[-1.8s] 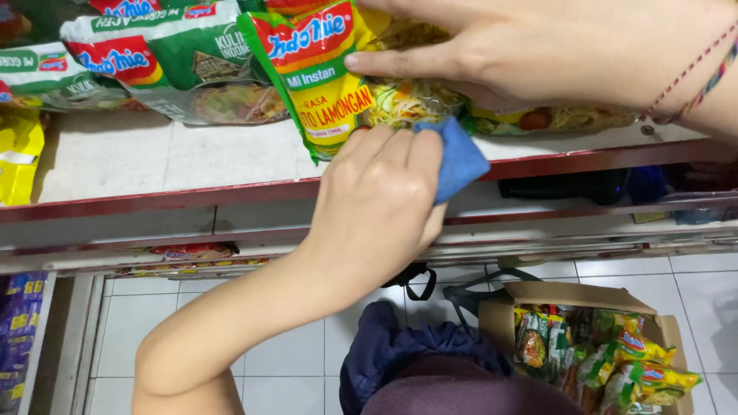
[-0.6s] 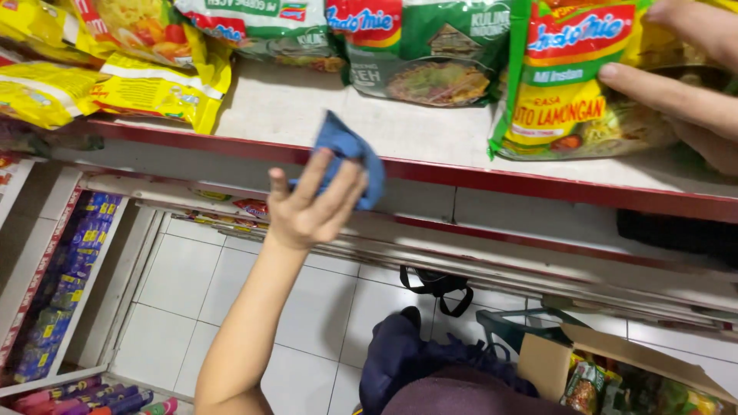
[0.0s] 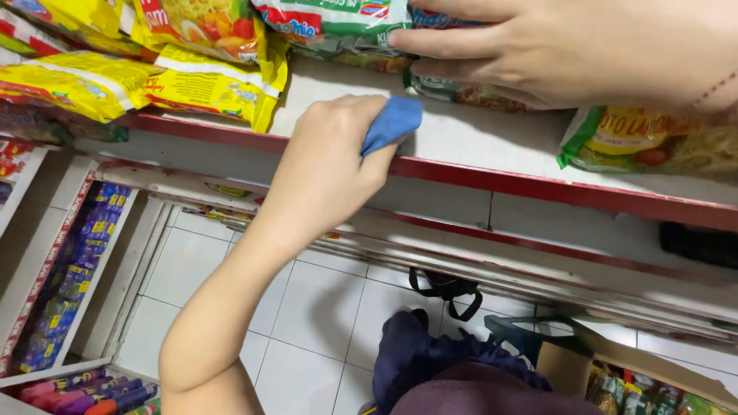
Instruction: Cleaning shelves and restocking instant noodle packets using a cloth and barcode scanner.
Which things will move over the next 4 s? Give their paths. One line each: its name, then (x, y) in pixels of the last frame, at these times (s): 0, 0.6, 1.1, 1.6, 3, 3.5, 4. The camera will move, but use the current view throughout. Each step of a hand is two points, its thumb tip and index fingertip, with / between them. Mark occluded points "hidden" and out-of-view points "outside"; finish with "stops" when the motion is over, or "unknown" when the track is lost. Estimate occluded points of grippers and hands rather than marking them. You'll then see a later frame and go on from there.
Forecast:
blue cleaning cloth: (392, 123) (337, 95) (548, 157) (302, 183) outside (668, 228) (353, 192)
green and white Indomie Aceh packet: (334, 28) (341, 43) (350, 47) stops
left hand: (387, 133)/(371, 130) (352, 110)/(336, 116) (539, 175)/(541, 152) (318, 199)/(313, 200) outside (596, 245)/(605, 232) (339, 213)/(344, 211)
right hand: (514, 76)/(449, 58) (482, 83)/(409, 57) (492, 71)/(416, 54) (490, 88)/(429, 59) outside (619, 240)/(666, 264) (384, 221)/(363, 210)

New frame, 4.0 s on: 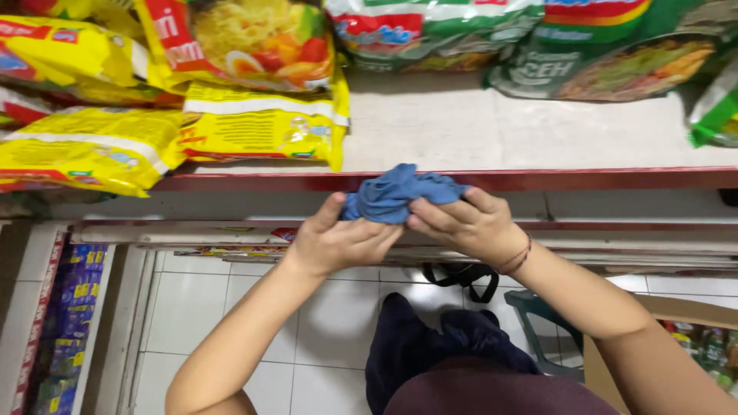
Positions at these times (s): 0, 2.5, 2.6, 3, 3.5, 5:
blue cleaning cloth: (398, 194) hidden hidden hidden (508, 83) (527, 67)
yellow Indomie Kari Ayam packet: (83, 152) hidden hidden hidden (374, 19) hidden
yellow Indomie Kari Ayam packet: (265, 124) (265, 124) (265, 124) (265, 124) (212, 40) (380, 23)

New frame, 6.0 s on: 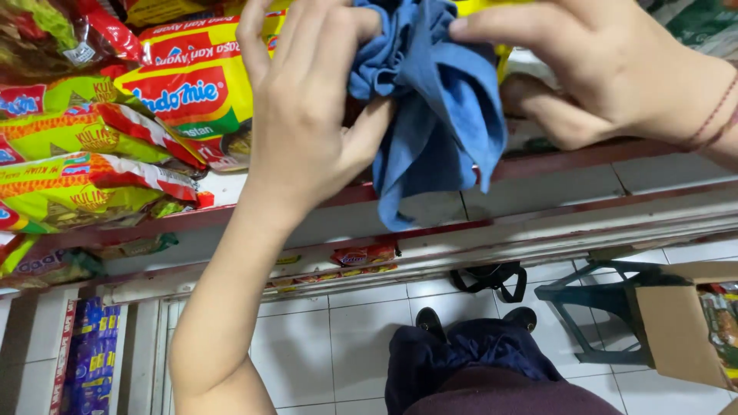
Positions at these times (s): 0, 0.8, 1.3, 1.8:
blue cleaning cloth: (429, 104) (399, 62) (170, 68) (458, 246)
green and white Indomie Aceh packet: hidden (576, 116) (576, 116) (560, 94)
left hand: (388, 108)/(378, 47) (355, 69)/(319, 8) (131, 91)/(133, 78) (439, 278)/(454, 272)

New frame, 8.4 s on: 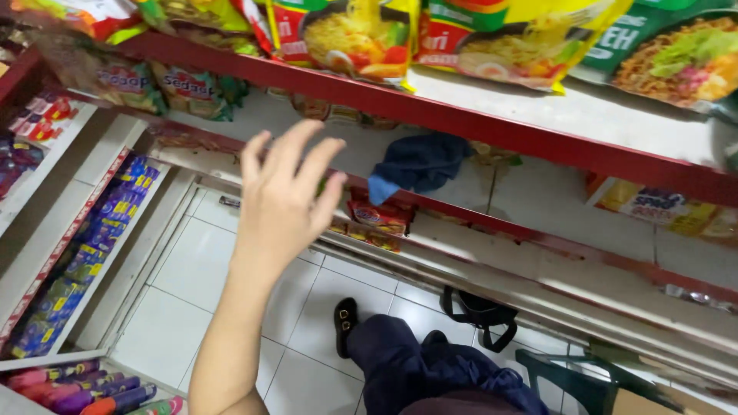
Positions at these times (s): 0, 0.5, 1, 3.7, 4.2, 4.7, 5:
blue cleaning cloth: (417, 164) (417, 164) (417, 164) (417, 164) (466, 199) (542, 175) (682, 230)
lime green Indomie Makassar packet: (75, 14) (111, 8) outside hidden hidden hidden hidden
left hand: (336, 177)/(333, 145) (133, 56)/(98, 12) outside (369, 206)/(386, 180) (453, 214)/(444, 192) (514, 168)/(490, 114) (657, 227)/(666, 175)

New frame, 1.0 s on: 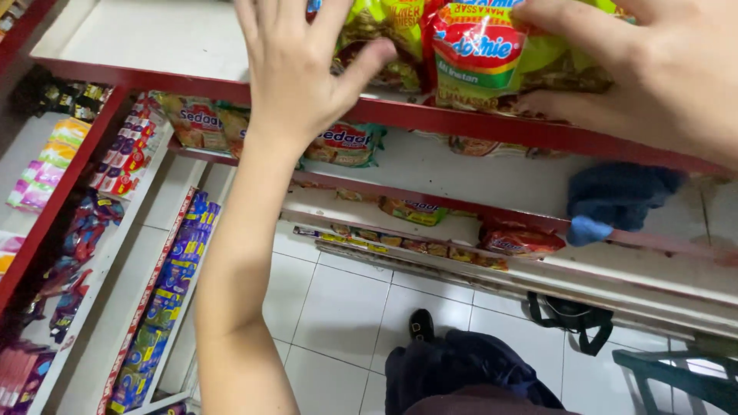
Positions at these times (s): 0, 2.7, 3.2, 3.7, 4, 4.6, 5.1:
blue cleaning cloth: (620, 198) (620, 198) (649, 242) outside outside (476, 196) (537, 199)
left hand: (372, 37)/outside (555, 261)/(575, 234) (622, 254)/(602, 230) outside outside (465, 192)/(447, 183) (550, 213)/(577, 208)
right hand: (528, 104)/(525, 9) outside outside outside outside outside (646, 248)/(632, 240)

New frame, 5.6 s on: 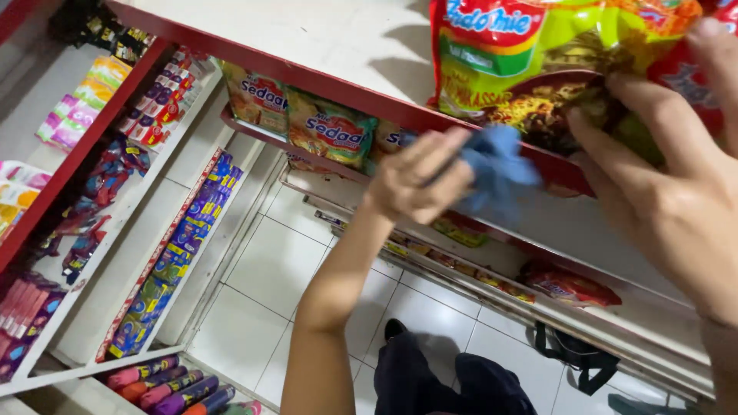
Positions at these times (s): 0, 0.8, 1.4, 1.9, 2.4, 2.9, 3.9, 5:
blue cleaning cloth: (490, 171) (210, 18) (265, 8) (296, 2) (538, 19) (510, 91) outside (236, 16)
left hand: (447, 164)/(455, 149) (238, 48)/(217, 19) (232, 27)/(264, 17) (287, 31)/(305, 21) (522, 38)/outside (472, 99)/(532, 107) outside (251, 57)/(243, 40)
right hand: (614, 156)/(590, 120) (560, 165)/(565, 102) (581, 207)/(554, 188) (597, 284)/(609, 248) (567, 208)/(620, 156) (566, 214)/(627, 166) unknown

